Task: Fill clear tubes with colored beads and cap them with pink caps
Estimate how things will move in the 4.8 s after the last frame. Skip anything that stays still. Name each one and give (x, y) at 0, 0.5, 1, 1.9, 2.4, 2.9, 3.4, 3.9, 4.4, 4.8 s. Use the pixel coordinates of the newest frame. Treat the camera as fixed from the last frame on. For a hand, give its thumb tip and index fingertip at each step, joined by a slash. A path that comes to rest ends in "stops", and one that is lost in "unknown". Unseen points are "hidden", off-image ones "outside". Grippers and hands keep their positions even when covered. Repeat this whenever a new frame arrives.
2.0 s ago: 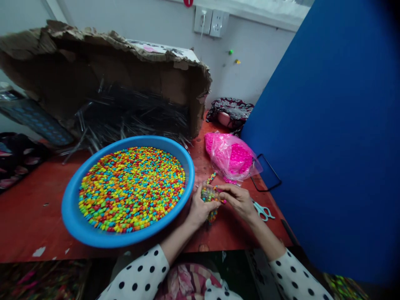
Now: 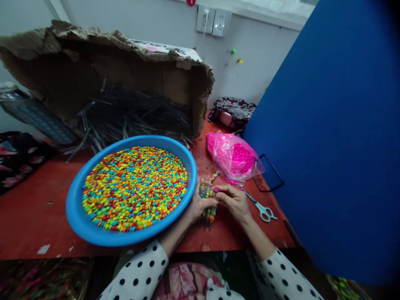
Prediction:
bead-filled tube with pink cap: (213, 208) (215, 203) (219, 201) hidden hidden hidden hidden hidden hidden hidden
bead-filled tube with pink cap: hidden hidden hidden hidden (216, 209) (216, 201) (220, 197) stops
left hand: (218, 201)/(211, 187) (212, 202)/(206, 192) (215, 201)/(209, 196) (226, 205)/(215, 190) (224, 206)/(216, 192) unknown
right hand: (217, 195)/(216, 189) (224, 186)/(223, 179) (241, 188)/(239, 187) (226, 192)/(223, 188) (223, 200)/(219, 195) (227, 189)/(225, 184) (231, 186)/(227, 183) (232, 182)/(229, 179) (236, 182)/(233, 180) (235, 181)/(233, 179)

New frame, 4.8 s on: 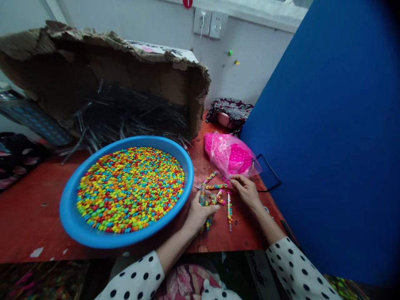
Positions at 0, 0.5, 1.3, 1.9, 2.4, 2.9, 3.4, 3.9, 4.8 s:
bunch of bead-filled tubes: (206, 208) (209, 204) (208, 204) (198, 199) (203, 206) (209, 202) (206, 205) (199, 199) (209, 209)
left hand: (221, 206)/(212, 195) (225, 210)/(215, 197) (223, 210)/(214, 197) (208, 198)/(203, 193) (217, 203)/(211, 192) (222, 207)/(216, 199) (219, 205)/(212, 198) (212, 199)/(207, 193) (218, 199)/(216, 194)
right hand: (232, 181)/(230, 180) (224, 198)/(219, 193) (220, 201)/(217, 196) (228, 190)/(226, 186) (237, 186)/(233, 185) (223, 189)/(217, 189) (219, 198)/(215, 192) (226, 185)/(222, 180) (225, 187)/(223, 182)

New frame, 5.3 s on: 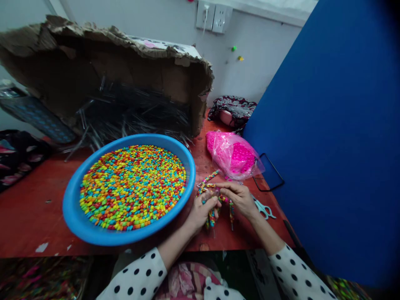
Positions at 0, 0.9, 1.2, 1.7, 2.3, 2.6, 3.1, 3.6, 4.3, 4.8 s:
left hand: (220, 198)/(220, 205) (215, 193)/(215, 187) (217, 196)/(216, 183) (222, 201)/(225, 192) (221, 200)/(225, 202) (219, 197)/(224, 202) (217, 196)/(217, 185) (210, 191)/(213, 191) (214, 195)/(218, 204) (213, 195)/(215, 205)
right hand: (221, 190)/(215, 186) (232, 181)/(228, 180) (234, 180)/(231, 177) (225, 188)/(222, 183) (221, 190)/(216, 186) (220, 195)/(216, 190) (230, 183)/(224, 181) (233, 180)/(228, 179) (219, 187)/(213, 186) (218, 189)/(212, 187)

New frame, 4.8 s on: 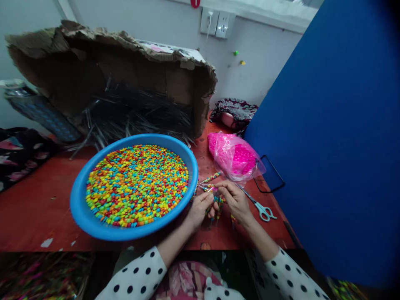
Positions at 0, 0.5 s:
right hand: (220, 188)/(214, 187) (222, 196)/(219, 189)

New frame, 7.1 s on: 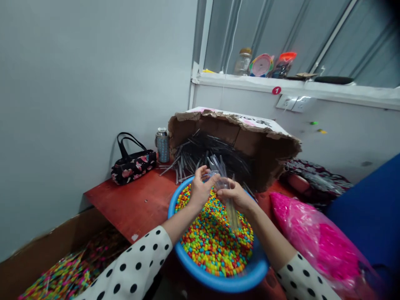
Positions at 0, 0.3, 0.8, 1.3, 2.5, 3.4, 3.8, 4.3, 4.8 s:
bunch of empty clear tubes: (224, 190) (221, 199) (221, 198) (230, 211) (226, 209) (227, 209) (219, 204) (216, 203) (227, 216)
right hand: (218, 193)/(215, 183) (215, 200)/(213, 189) (212, 193)/(210, 187) (216, 190)/(214, 186) (215, 201)/(216, 195) (216, 195)/(216, 198) (210, 202)/(209, 202) (210, 206)/(207, 201) (216, 205)/(215, 203)

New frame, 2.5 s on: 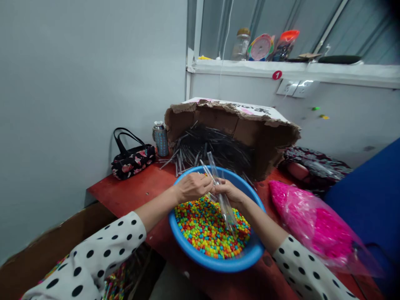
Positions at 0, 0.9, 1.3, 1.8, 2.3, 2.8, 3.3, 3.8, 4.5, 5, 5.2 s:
bunch of empty clear tubes: (223, 198) (224, 199) (216, 194) (214, 193) (224, 205) (209, 188) (209, 191) (207, 188) (200, 178) (190, 174) (200, 177)
empty clear tube: hidden hidden hidden hidden hidden (227, 195) (228, 191) (226, 195) (233, 193) (237, 191) (242, 195)
left hand: (210, 187)/(212, 186) (206, 185)/(209, 184) (215, 172)/(204, 170) (206, 163)/(201, 160) (210, 186)/(210, 187) (221, 188)/(214, 187) (221, 196)/(218, 189) (218, 194)/(215, 190) (212, 178)/(206, 173) (202, 177)/(194, 164) (212, 181)/(206, 168)
right hand: (212, 191)/(213, 186) (213, 186)/(213, 189) (207, 193)/(207, 193) (207, 197)/(205, 192) (213, 195)/(212, 193) (217, 176)/(220, 179) (226, 166)/(224, 172) (224, 167)/(223, 173) (208, 184)/(211, 191) (235, 161)/(232, 166) (233, 162)/(229, 168)

